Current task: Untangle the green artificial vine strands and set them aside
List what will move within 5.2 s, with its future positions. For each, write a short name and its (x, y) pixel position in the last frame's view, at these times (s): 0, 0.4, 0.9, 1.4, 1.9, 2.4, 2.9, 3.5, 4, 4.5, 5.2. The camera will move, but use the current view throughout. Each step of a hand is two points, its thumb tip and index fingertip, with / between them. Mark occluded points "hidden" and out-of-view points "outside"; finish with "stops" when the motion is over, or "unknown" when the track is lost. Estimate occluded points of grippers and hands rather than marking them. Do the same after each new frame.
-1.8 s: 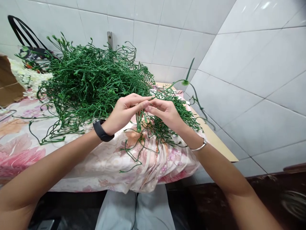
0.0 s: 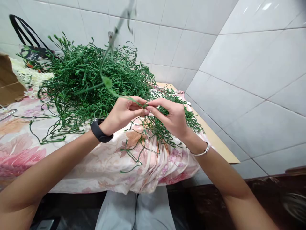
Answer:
long green artificial vine stem: (111, 88) (161, 82) (156, 88) (175, 91) (166, 100) (167, 98) (175, 41) (173, 60) (168, 79) (154, 58) (176, 75)
left hand: (154, 112)/(151, 107) (149, 107)/(144, 113) (149, 111)/(142, 118) (151, 124)/(142, 131) (149, 124)/(133, 130) (149, 119)/(131, 125) (136, 93)/(112, 119) (145, 91)/(152, 96) (141, 86)/(146, 89) (113, 60)/(125, 60) (139, 83)/(146, 85)
right hand: (151, 108)/(147, 106) (151, 106)/(151, 108) (150, 109)/(152, 113) (154, 121)/(158, 130) (155, 121)/(164, 132) (161, 113)/(170, 127) (178, 94)/(179, 108) (172, 86)/(162, 93) (159, 103)/(160, 106) (174, 98)/(177, 101) (176, 83)/(171, 81)

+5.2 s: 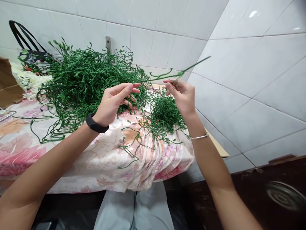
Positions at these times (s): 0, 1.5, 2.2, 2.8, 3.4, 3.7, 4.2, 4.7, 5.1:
long green artificial vine stem: (167, 77) (163, 64) (177, 91) (171, 92) (167, 87) (169, 84) (129, 61) (158, 79) (146, 51)
left hand: (134, 84)/(140, 85) (142, 97)/(147, 87) (145, 102)/(152, 99) (138, 93)/(147, 94) (140, 95)/(149, 91) (139, 93)/(145, 97) (130, 88)/(136, 93) (140, 95)/(146, 100) (134, 89)/(143, 93)
right hand: (167, 84)/(164, 82) (142, 105)/(146, 85) (147, 101)/(149, 99) (148, 99)/(145, 98) (144, 103)/(142, 98) (142, 106)/(139, 102) (142, 107)/(142, 111) (152, 101)/(156, 97) (142, 106)/(140, 107)

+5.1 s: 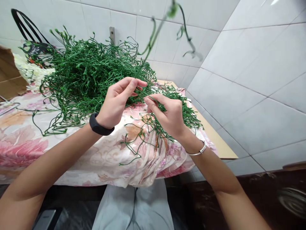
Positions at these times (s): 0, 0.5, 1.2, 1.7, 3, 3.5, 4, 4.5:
long green artificial vine stem: (155, 37) (152, 48) (146, 87) (90, 1) hidden hidden hidden hidden
short thin green vine sprig: hidden hidden (146, 100) (186, 60) (142, 110) (183, 74) hidden hidden
left hand: (139, 82)/(149, 87) (139, 85)/(143, 95) (143, 78)/(145, 80) (133, 46)/(137, 59) (108, 51)/(107, 67) (141, 84)/(142, 94) (151, 106)/(148, 109) (156, 114)/(151, 111)
right hand: (147, 101)/(145, 102) (144, 105)/(148, 116) (144, 106)/(151, 119) (183, 81)/(180, 84) (147, 108)/(151, 117) (183, 85)/(181, 83) (166, 97)/(160, 91) (192, 78)/(187, 77)

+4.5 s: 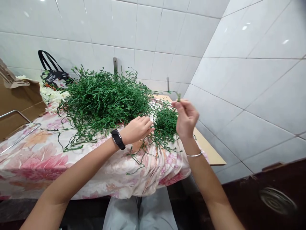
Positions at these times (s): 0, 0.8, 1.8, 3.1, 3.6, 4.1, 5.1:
green artificial vine stem: (175, 95) outside (180, 90) hidden hidden hidden hidden
tangled branching green vine bunch: hidden hidden hidden hidden (120, 37) (131, 58) (155, 106)
left hand: (154, 129)/(150, 126) (137, 107)/(134, 97) (140, 113)/(139, 105) (147, 126)/(146, 122) (149, 127)/(147, 124) (148, 124)/(148, 121) (108, 93)/(117, 109)
right hand: (176, 106)/(173, 105) outside (182, 105)/(177, 107) (117, 95)/(113, 84) (136, 31)/(135, 36) unknown

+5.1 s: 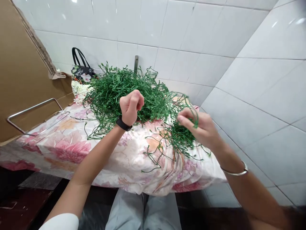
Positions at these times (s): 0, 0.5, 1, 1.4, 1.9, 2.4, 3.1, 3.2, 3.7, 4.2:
tangled branching green vine bunch: (183, 109) (195, 98) (183, 130) (189, 127) (172, 134) (198, 130) (218, 124) (226, 130) (287, 140) (258, 137)
left hand: (138, 92)/(143, 108) (168, 126)/(158, 127) (150, 104)/(159, 98) (153, 103)/(152, 103) (147, 92)/(147, 93) (142, 91)/(142, 90) (141, 98)/(142, 80) (135, 96)/(137, 83) (134, 97)/(132, 87) (147, 106)/(148, 88)
right hand: (178, 119)/(179, 123) (218, 92)/(217, 99) (205, 140)/(210, 146) (202, 117)/(203, 127) (160, 114)/(161, 120) (198, 103)/(196, 112) (245, 96)/(230, 106) (265, 100)/(244, 112) outside (304, 106)/(283, 114)

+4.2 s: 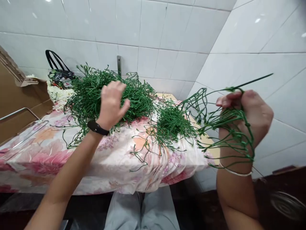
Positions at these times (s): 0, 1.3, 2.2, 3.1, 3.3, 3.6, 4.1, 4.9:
tangled branching green vine bunch: (220, 121) (187, 105) (133, 139) (140, 108) (154, 121) (153, 112) (139, 105) (134, 120)
left hand: (128, 104)/(127, 87) (144, 108)/(141, 108) (142, 116)/(147, 104) (114, 88)/(107, 73) (142, 121)/(148, 106) (142, 110)/(138, 117) (130, 95)/(131, 93) (141, 110)/(142, 102)
right hand: (248, 91)/(234, 99) (177, 87)/(179, 77) (139, 135)/(130, 122) (155, 107)/(154, 102) (153, 110)/(153, 106) (164, 97)/(157, 94) (153, 109)/(149, 96) (159, 98)/(147, 102)

